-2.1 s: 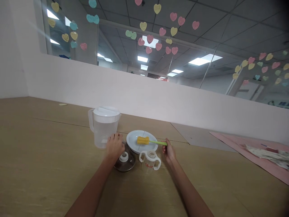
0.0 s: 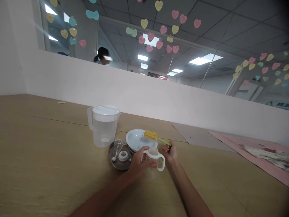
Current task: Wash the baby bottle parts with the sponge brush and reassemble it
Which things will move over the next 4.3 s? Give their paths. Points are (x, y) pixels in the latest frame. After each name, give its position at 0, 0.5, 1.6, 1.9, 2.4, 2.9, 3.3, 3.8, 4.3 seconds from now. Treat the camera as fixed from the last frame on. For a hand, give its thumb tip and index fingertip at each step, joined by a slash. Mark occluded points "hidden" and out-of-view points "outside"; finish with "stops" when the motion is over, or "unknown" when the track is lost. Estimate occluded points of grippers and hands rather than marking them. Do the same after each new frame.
yellow sponge brush with green handle: (158, 138) (159, 136) (152, 139) (148, 143) (156, 142) (162, 141) (161, 144) (161, 148) (160, 153)
baby bottle with white handles: (153, 159) (131, 138) (130, 140) (134, 142) (130, 137) (155, 164) (154, 163) (154, 162) (151, 164)
left hand: (156, 161)/(153, 151) (137, 139)/(130, 130) (134, 141)/(137, 134) (137, 144)/(141, 138) (134, 139)/(131, 130) (159, 171)/(153, 149) (157, 169)/(154, 151) (151, 159)/(150, 149) (128, 144)/(125, 147)
right hand: (170, 137)/(171, 146) (170, 135)/(167, 141) (163, 137)/(160, 140) (154, 140)/(152, 142) unknown

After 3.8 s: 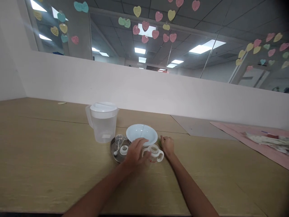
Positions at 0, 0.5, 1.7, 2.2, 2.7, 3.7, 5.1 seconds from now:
clear nipple with weighted straw: (120, 144) hidden hidden hidden (122, 139) (134, 135) (132, 135)
thin wire straw brush: (142, 131) (142, 131) hidden hidden hidden (141, 109) hidden
left hand: (149, 152)/(148, 142) (127, 139)/(125, 142) unknown
right hand: (161, 136)/(162, 144) (152, 127)/(151, 133) (138, 143)/(139, 144) (146, 132)/(141, 131) (145, 129)/(143, 120) (139, 130)/(139, 125) (132, 125)/(129, 127)

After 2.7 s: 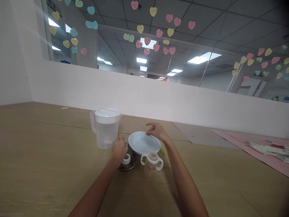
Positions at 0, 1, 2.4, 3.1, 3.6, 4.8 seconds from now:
clear nipple with weighted straw: (125, 144) (137, 140) (135, 140) (134, 143) (133, 145) (139, 142)
thin wire straw brush: hidden (145, 114) hidden hidden hidden (142, 140)
left hand: (123, 145)/(124, 141) (138, 142)/(138, 140) (137, 141)/(138, 141) (139, 143)/(141, 140) (139, 145)/(141, 145) (140, 143)/(142, 146)
right hand: (147, 134)/(145, 126) (142, 134)/(142, 130) (135, 130)/(132, 132) (133, 134)/(136, 142) (133, 135)/(137, 143) (147, 127)/(152, 145)

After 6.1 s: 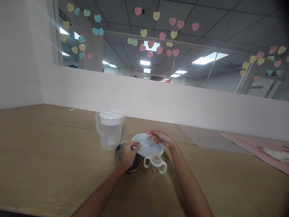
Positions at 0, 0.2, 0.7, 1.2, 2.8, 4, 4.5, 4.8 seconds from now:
white screw collar ring: hidden hidden hidden hidden (129, 160) (129, 160) (128, 152) (127, 147)
clear nipple with weighted straw: (138, 145) (138, 143) (142, 143) (149, 145) (155, 151) hidden (155, 157) (155, 157)
thin wire straw brush: (148, 145) hidden hidden hidden hidden (155, 144) (155, 144) hidden
left hand: (140, 145)/(140, 145) (139, 143)/(140, 143) (141, 144)/(141, 144) (145, 151)/(147, 148) (154, 162)/(150, 152) unknown
right hand: (151, 131)/(148, 135) (147, 131)/(142, 139) (143, 146)/(141, 145) (150, 144)/(147, 145) (153, 144)/(150, 140) (131, 160)/(130, 157) unknown

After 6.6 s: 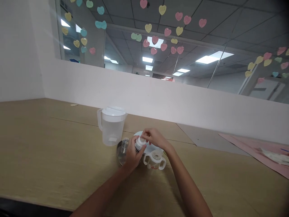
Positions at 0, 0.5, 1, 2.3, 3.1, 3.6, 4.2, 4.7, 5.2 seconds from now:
white screw collar ring: (140, 143) (140, 141) (139, 138) (158, 151) (156, 155) (156, 155) (155, 155) stops
clear nipple with weighted straw: (156, 155) (156, 155) (156, 155) (159, 147) (157, 149) (156, 150) (155, 151) hidden hidden
left hand: (143, 145)/(139, 137) (141, 143)/(140, 136) (140, 142)/(138, 135) (159, 167)/(155, 145) (156, 164)/(153, 154) (157, 165)/(155, 153) (156, 166)/(153, 154) stops
right hand: (141, 136)/(143, 139) (143, 135)/(141, 138) (143, 134)/(141, 134) (159, 147)/(161, 146) (160, 152)/(156, 149) (163, 148)/(151, 150) (157, 152)/(152, 144) (155, 151)/(152, 146) (149, 154)/(151, 147)

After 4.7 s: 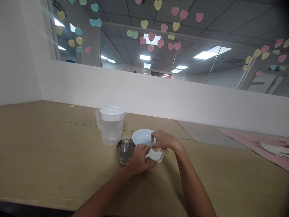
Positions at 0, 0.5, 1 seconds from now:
left hand: (156, 162)/(153, 152) (155, 162)/(153, 153) (135, 143)/(136, 140)
right hand: (154, 149)/(152, 143) (149, 151)/(151, 145) (144, 150)/(149, 143)

